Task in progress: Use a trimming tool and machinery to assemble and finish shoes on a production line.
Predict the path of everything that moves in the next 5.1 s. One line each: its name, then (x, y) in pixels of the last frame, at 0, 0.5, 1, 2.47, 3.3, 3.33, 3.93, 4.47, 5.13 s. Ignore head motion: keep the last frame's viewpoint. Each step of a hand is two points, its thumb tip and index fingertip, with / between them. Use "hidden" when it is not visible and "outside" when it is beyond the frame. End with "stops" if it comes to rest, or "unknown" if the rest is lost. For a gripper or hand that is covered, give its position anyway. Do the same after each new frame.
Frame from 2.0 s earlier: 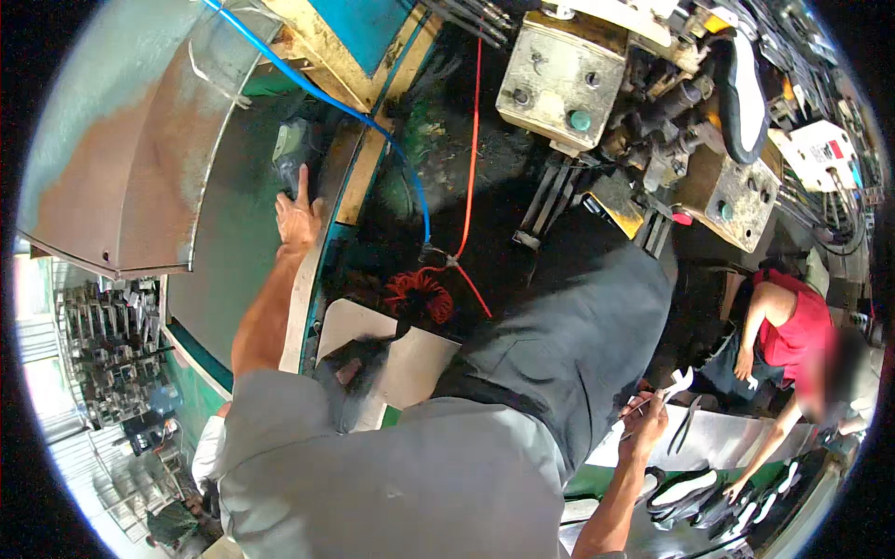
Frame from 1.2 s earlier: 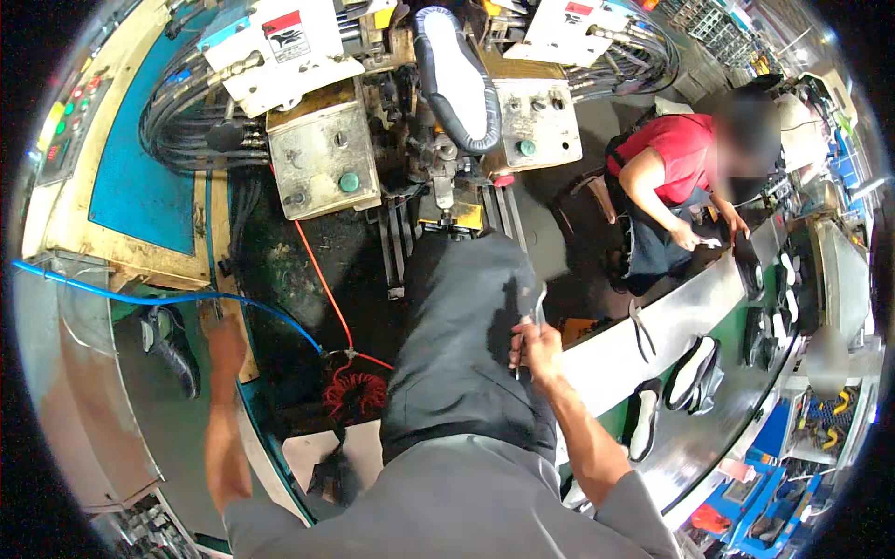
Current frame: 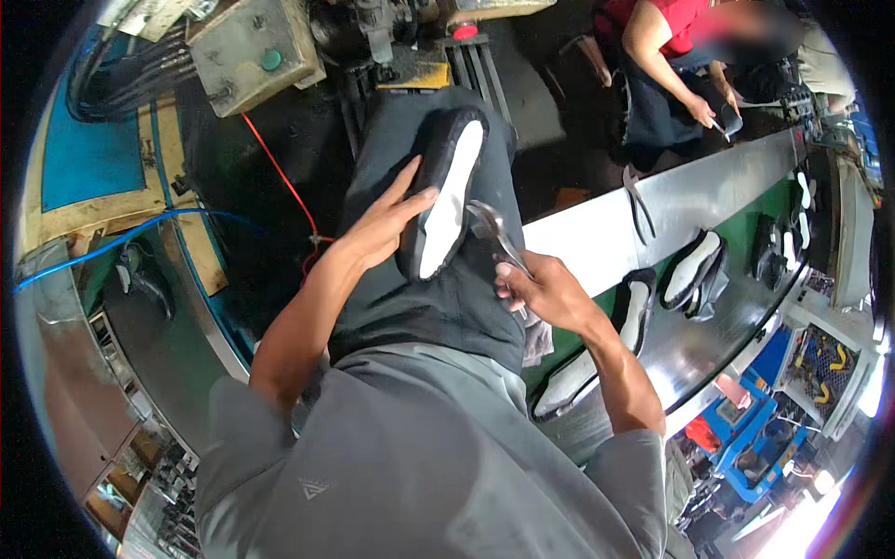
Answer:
metal lasting pliers: (498, 238) (459, 241) (476, 222) (473, 220) (476, 199) (483, 195) (571, 229) (600, 266) (600, 266)
black shoe with white insole: (447, 193) (445, 191) (452, 190) (435, 181) (220, 250) (214, 261) (165, 309) hidden hidden
black shoe with white insole: (568, 384) (568, 384) (568, 384) (568, 384) (568, 384) (568, 384) (568, 384) (568, 384) (575, 342)
black shoe with white insole: (633, 310) (633, 310) (633, 310) (633, 310) (633, 310) (633, 310) (620, 318) (609, 324) (602, 324)
left hand: (438, 197)/(427, 163) (436, 249)/(416, 187) (429, 225)/(416, 187) (426, 222)/(426, 178) (230, 282)/(250, 244) (223, 289)/(235, 261) (200, 333)/(195, 326) (280, 166)/(286, 140) (526, 263)/(540, 219)
right hand: (500, 267)/(502, 279) (472, 270)/(487, 276) (498, 244)/(497, 225) (500, 258)/(509, 245) (473, 231)/(477, 220) (478, 228)/(482, 217) (558, 227)/(557, 228) (583, 323)/(606, 322) (551, 359)/(571, 348)

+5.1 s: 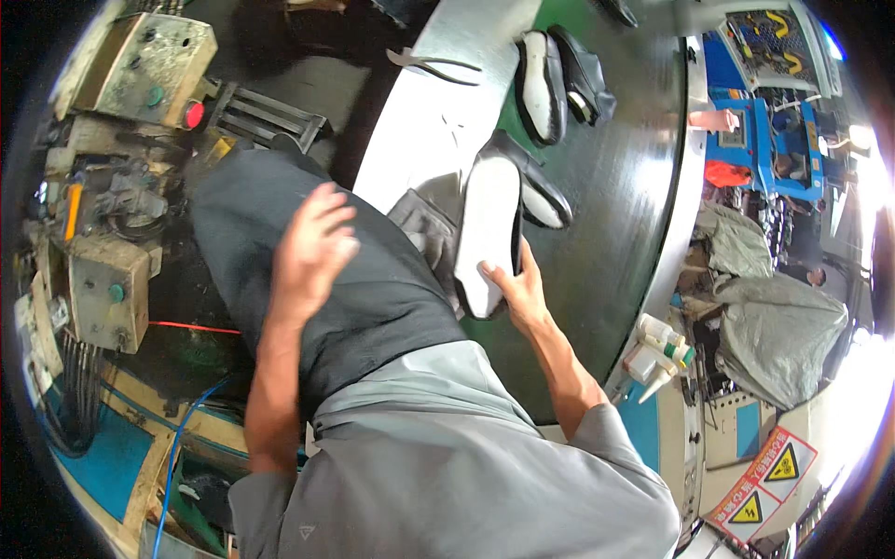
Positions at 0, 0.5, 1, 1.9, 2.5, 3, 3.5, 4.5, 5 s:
metal lasting pliers: (447, 151) (447, 151) (447, 151) (447, 151) (447, 151) (459, 133) (394, 97) (326, 253) (308, 217)
black shoe with white insole: (489, 231) (220, 251) (208, 319) (205, 297) (198, 273) (272, 242) stops
left hand: (342, 237)/(326, 191) (218, 269)/(210, 225) (195, 264)/(191, 223) (198, 264)/(194, 226) (182, 280)/(159, 255) (305, 305)/(271, 284) (310, 286)/(281, 265) (315, 284)/(274, 260) (299, 264)/(263, 244)
right hand: (481, 267)/(503, 233) (312, 230)/(306, 203) (226, 285)/(211, 206) (233, 260)/(219, 190) (293, 243)/(255, 187) (440, 135)/(473, 134) (400, 81)/(381, 104) (344, 258)/(366, 241) (332, 222)/(344, 203)

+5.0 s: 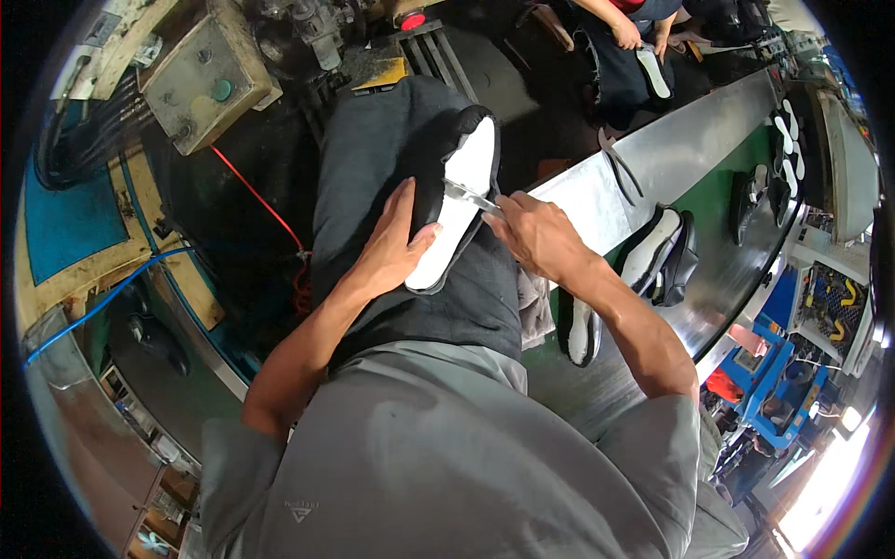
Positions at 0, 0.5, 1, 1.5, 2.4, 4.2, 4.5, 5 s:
metal lasting pliers: (475, 200) (477, 207) (487, 189) (503, 172) (513, 185) (458, 123) (424, 144) (447, 174)
black shoe with white insole: (454, 200) (452, 203) (456, 204) (451, 211) (449, 211) (414, 174) (407, 179) (404, 178)
left hand: (433, 226)/(407, 180) (443, 187)/(421, 160) (446, 195)/(423, 158) (457, 175)/(430, 152) (407, 264)/(412, 180) (417, 155)/(390, 141) (379, 197)/(393, 183) (394, 191)/(388, 166)
right hand: (495, 222)/(510, 216) (496, 227)/(514, 235) (502, 209)/(517, 213) (513, 200)/(525, 204) (513, 224)/(525, 187) (461, 148)/(481, 153) (434, 158)/(459, 172) (475, 199)/(479, 180)

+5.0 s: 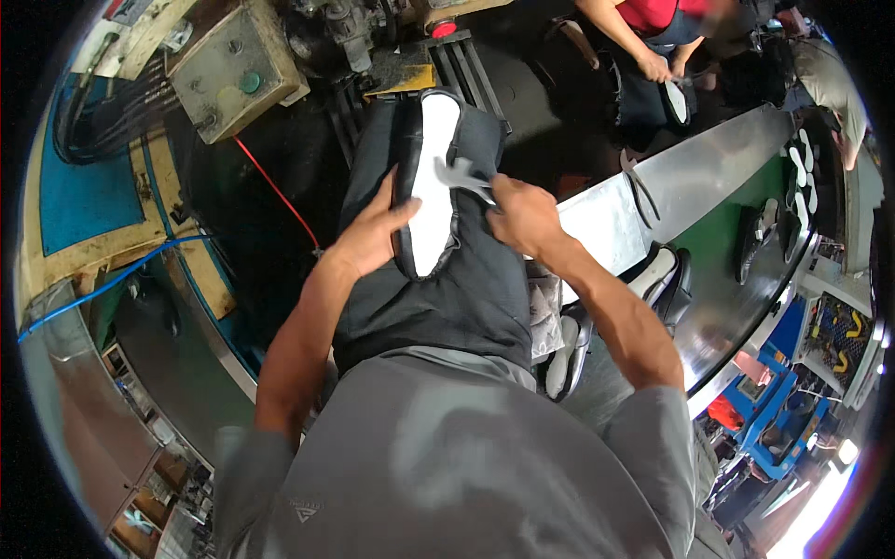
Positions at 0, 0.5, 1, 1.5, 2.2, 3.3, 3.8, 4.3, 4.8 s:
metal lasting pliers: (468, 183) (573, 279) stops
black shoe with white insole: (428, 184) (379, 156) outside outside outside hidden hidden hidden hidden
black shoe with white insole: (566, 352) (566, 352) hidden hidden hidden hidden (557, 366) (599, 327) (659, 261)
left hand: (417, 197)/(412, 170) (364, 162)/(382, 145) (312, 103)/(296, 52) (393, 184)/(380, 146) (401, 192)/(400, 167) (437, 179)/(451, 172) (434, 171)/(447, 165) (429, 176)/(438, 171) (540, 174)/(547, 134)
right hand: (496, 210)/(501, 191) (509, 261)/(538, 209) (383, 81)/outside outside outside (565, 186)/(583, 159) (497, 400)/(536, 404) (569, 333)/(599, 337) (653, 267)/(650, 263)

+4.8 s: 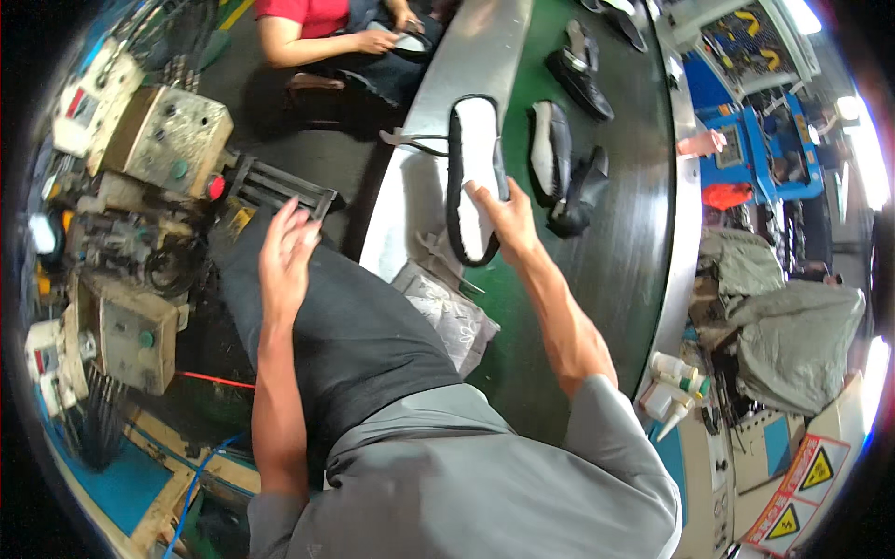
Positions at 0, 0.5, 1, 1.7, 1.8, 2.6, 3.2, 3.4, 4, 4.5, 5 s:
black shoe with white insole: (43, 235) (43, 235) (43, 235) (43, 235) (43, 235) (43, 235) (43, 235) (43, 235) (76, 303) (120, 408) (124, 368)
black shoe with white insole: (475, 179) (295, 329) (288, 335) (282, 335) (283, 336) (270, 292) (264, 292) (248, 283) (62, 238) (66, 257) (64, 250)
left hand: (307, 237)/(293, 205) (261, 281)/(247, 254) (260, 285)/(256, 265) (257, 292)/(256, 267) (257, 292)/(256, 268) (241, 254)/(250, 246) (238, 272)/(238, 265) (229, 277)/(241, 279) (79, 308)/(85, 287) (139, 428)/(152, 372) (149, 381)/(153, 365)
right hand: (471, 190)/(482, 185) (286, 288)/(293, 257) (280, 313)/(276, 263) (279, 298)/(275, 261) (280, 296)/(277, 261) (345, 342)/(296, 319) (350, 332)/(303, 319) (342, 327)/(300, 311) (121, 255)/(82, 245) (111, 281)/(75, 262) (82, 267)/(58, 246)

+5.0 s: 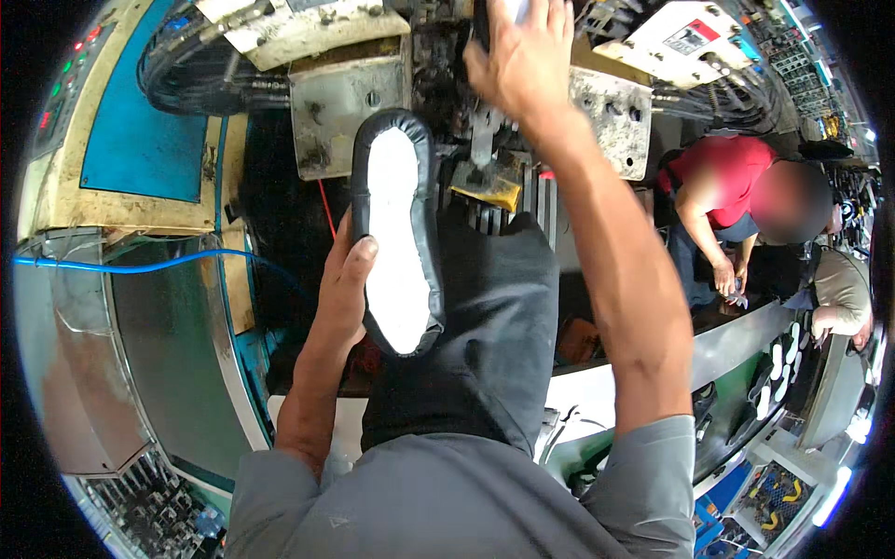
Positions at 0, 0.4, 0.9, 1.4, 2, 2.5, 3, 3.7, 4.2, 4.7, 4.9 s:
black shoe with white insole: (397, 231) (419, 216) (413, 234) (467, 295) (469, 315) (465, 315) (468, 310) (596, 363) (627, 387) (635, 381) (635, 381)
black shoe with white insole: (506, 17) hidden hidden hidden hidden hidden hidden (586, 57) stops
black shoe with white insole: (637, 469) (637, 469) (637, 469) (637, 469) (637, 469) (637, 469) (637, 469) (637, 469) (637, 469) (621, 462) (619, 461)
left hand: (369, 241)/(370, 206) (397, 223)/(403, 208) (380, 235)/(407, 222) (434, 285)/(469, 266) (434, 314)/(478, 294) (451, 329)/(459, 295) (482, 345)/(446, 293) (518, 339)/(524, 321) (502, 322)/(509, 314) (497, 318)/(504, 312) (503, 323)/(511, 316)
right hand: (474, 48)/outside (482, 38)/outside (489, 243)/(473, 219) (533, 369)/(501, 326) (485, 407)/(528, 362) (512, 409)/(511, 371) (505, 391)/(508, 367) (564, 417)/(597, 408) (602, 407)/(603, 415) (598, 458)/(605, 474) (603, 448)/(608, 463)

